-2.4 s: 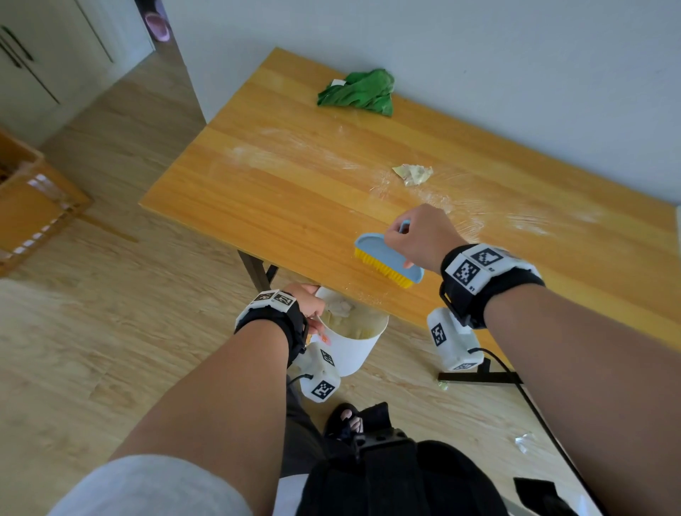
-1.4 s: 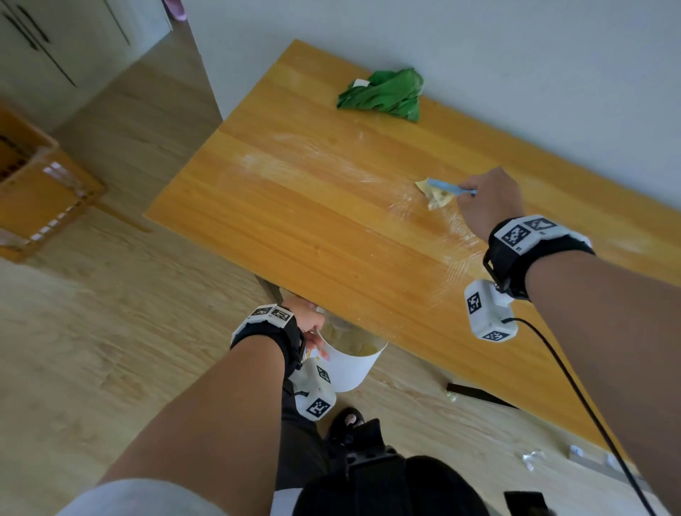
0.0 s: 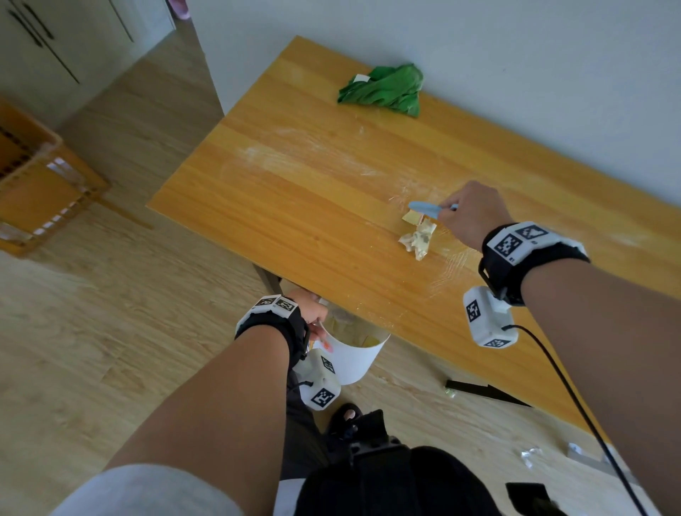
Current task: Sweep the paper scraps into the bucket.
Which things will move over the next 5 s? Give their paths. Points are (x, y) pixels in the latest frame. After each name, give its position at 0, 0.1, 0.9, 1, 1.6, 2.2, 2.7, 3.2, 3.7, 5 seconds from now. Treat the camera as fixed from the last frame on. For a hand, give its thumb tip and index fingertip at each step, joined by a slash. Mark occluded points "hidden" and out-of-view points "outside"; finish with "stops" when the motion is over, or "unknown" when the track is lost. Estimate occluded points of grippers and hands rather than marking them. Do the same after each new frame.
blue hand brush with yellow bristles: (428, 211) (425, 226) (409, 270) (420, 257) (391, 295) (388, 300) (388, 303) (381, 309) (370, 309) (376, 259)
white plastic bucket: (352, 345) (353, 345) (360, 351) (360, 351) (360, 351) (360, 355) (361, 355) (358, 357) (353, 354) (309, 356)
crumpled paper scrap: (418, 240) (416, 249) (393, 302) (393, 302) (377, 335) hidden hidden hidden hidden hidden
small flat square paper scrap: (412, 218) (408, 231) (373, 279) (369, 283) (355, 301) hidden hidden hidden hidden hidden
left hand: (322, 322)/(319, 313) (323, 324)/(320, 312) (325, 327)/(325, 299) (324, 328)/(324, 299) (327, 334)/(327, 308) (323, 333)/(331, 308) (325, 334)/(333, 311) (321, 337)/(334, 318) (314, 337)/(326, 313) (255, 327)/(262, 325)
right hand: (444, 209)/(438, 214) (440, 216)/(436, 229) (419, 245)/(423, 257) (428, 234)/(429, 246) (395, 270)/(405, 276) (395, 274)/(401, 279) (394, 280)/(399, 284) (384, 284)/(391, 291) (378, 281)/(390, 286) (398, 224)/(400, 239)

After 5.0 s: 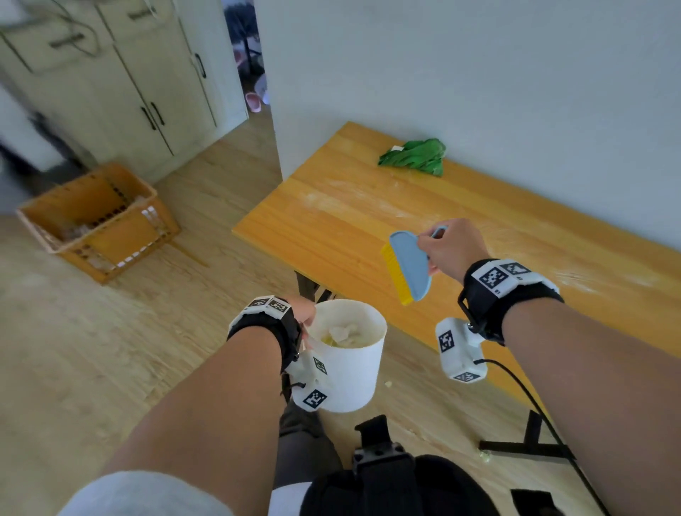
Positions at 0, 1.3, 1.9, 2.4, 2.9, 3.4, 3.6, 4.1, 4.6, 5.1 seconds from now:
blue hand brush with yellow bristles: (406, 266) (302, 174) (388, 197) (380, 200) (419, 183) (405, 181) (429, 203) (431, 223) (456, 252) (563, 244)
white plastic bucket: (348, 352) (265, 133) (320, 132) (328, 143) (364, 136) (359, 147) (371, 150) (398, 153) (412, 168) (464, 184)
left hand: (306, 321)/(311, 323) (234, 128)/(247, 114) (291, 124)/(304, 112) (300, 137)/(314, 121) (336, 133)/(353, 118) (331, 136)/(344, 125) (342, 140)/(357, 126) (371, 140)/(386, 127) (386, 156)/(404, 141) (435, 165)/(451, 154)
right hand: (424, 237)/(426, 252) (318, 158)/(310, 161) (402, 172)/(397, 182) (400, 184)/(394, 197) (442, 167)/(432, 175) (426, 167)/(418, 173) (454, 190)/(443, 196) (455, 213)/(455, 216) (477, 234)/(478, 247) (587, 231)/(590, 241)

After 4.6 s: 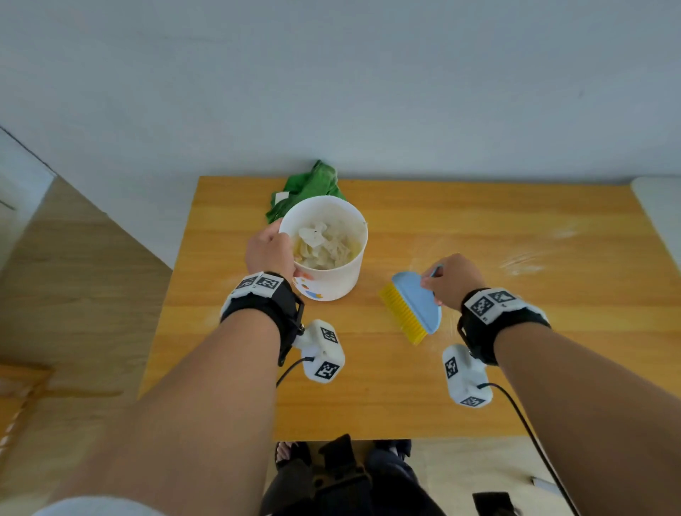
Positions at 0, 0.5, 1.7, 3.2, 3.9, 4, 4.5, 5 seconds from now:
blue hand brush with yellow bristles: (413, 305) (516, 259) (480, 237) (462, 260) (501, 304) (488, 314) (460, 270) (426, 301)
white plastic bucket: (325, 247) (390, 234) (366, 232) (359, 257) (364, 264) (364, 264) (358, 263) (313, 252)
left hand: (286, 248)/(296, 217) (348, 228)/(357, 203) (330, 239)/(330, 209) (316, 263)/(316, 233) (335, 270)/(336, 274) (332, 273)/(332, 271) (321, 269)/(307, 244) (277, 278)/(262, 250)
right hand: (426, 278)/(432, 289) (530, 235)/(543, 253) (488, 233)/(498, 244) (469, 250)/(492, 268) (486, 283)/(505, 296) (468, 293)/(491, 307) (462, 254)/(471, 269) (436, 288)/(429, 287)

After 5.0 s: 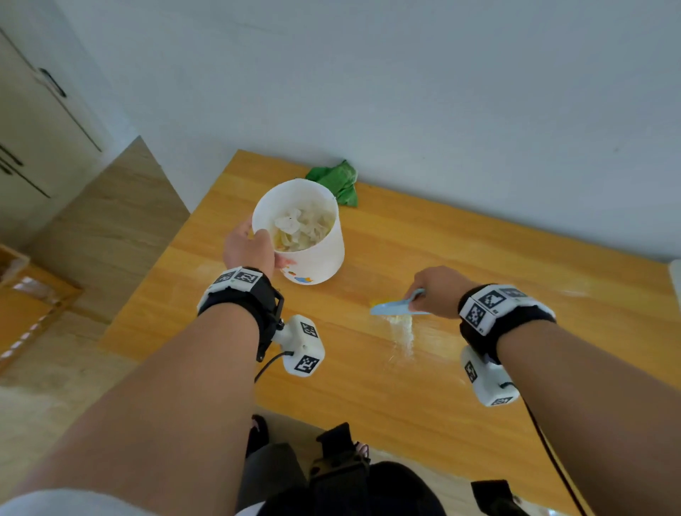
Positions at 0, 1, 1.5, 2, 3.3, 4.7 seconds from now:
blue hand brush with yellow bristles: (396, 309) (406, 283) (388, 335) (417, 334) (365, 333) (366, 353)
white plastic bucket: (301, 231) (320, 244) (312, 270) (275, 314) (282, 344) (274, 491)
left hand: (260, 242)/(258, 217) (275, 246)/(279, 229) (264, 273)/(267, 246) (219, 324)/(227, 294) (231, 349)/(233, 321) (230, 487)/(245, 456)
right hand: (408, 298)/(405, 298) (419, 279)/(419, 281) (400, 335)/(410, 340) (427, 333)/(436, 362) (390, 333)/(377, 331) (383, 351)/(383, 341)

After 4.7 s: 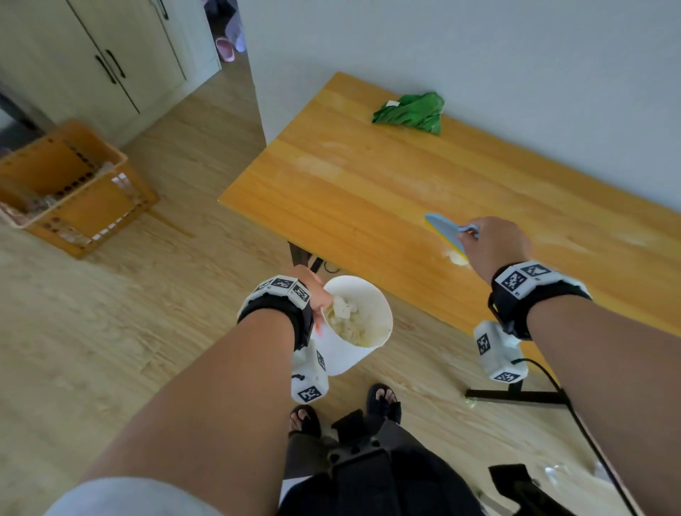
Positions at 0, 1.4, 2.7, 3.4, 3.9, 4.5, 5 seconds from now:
blue hand brush with yellow bristles: (446, 232) (457, 247) (443, 282) (440, 271) (437, 283) (433, 288) (426, 275)
white plastic bucket: (352, 323) (405, 338) (409, 341) (407, 338) stops
left hand: (324, 307)/(329, 299) (379, 312)/(372, 295) (382, 314)/(376, 298) (380, 310)/(373, 297) (379, 312)/(377, 299) (376, 314)/(376, 301) (373, 314)/(373, 298)
right hand: (464, 227)/(461, 227) (467, 242)/(471, 250) (448, 273)/(454, 280) (447, 260)/(451, 267) (441, 271)/(448, 279) (438, 274)/(449, 280) (437, 271)/(439, 274)

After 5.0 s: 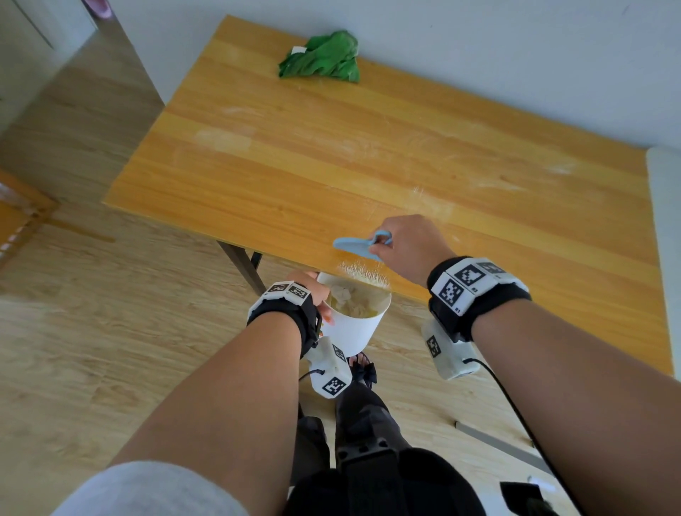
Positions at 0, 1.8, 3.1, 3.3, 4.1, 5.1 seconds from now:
blue hand brush with yellow bristles: (360, 249) (377, 248) (349, 266) (329, 236) (285, 11) outside
white plastic bucket: (354, 314) (349, 318) (313, 324) (306, 326) (245, 144) (235, 11)
right hand: (370, 243)/(374, 245) (384, 232)/(382, 234) (352, 231)/(380, 243) (341, 194)/(364, 216) outside/(318, 8) outside

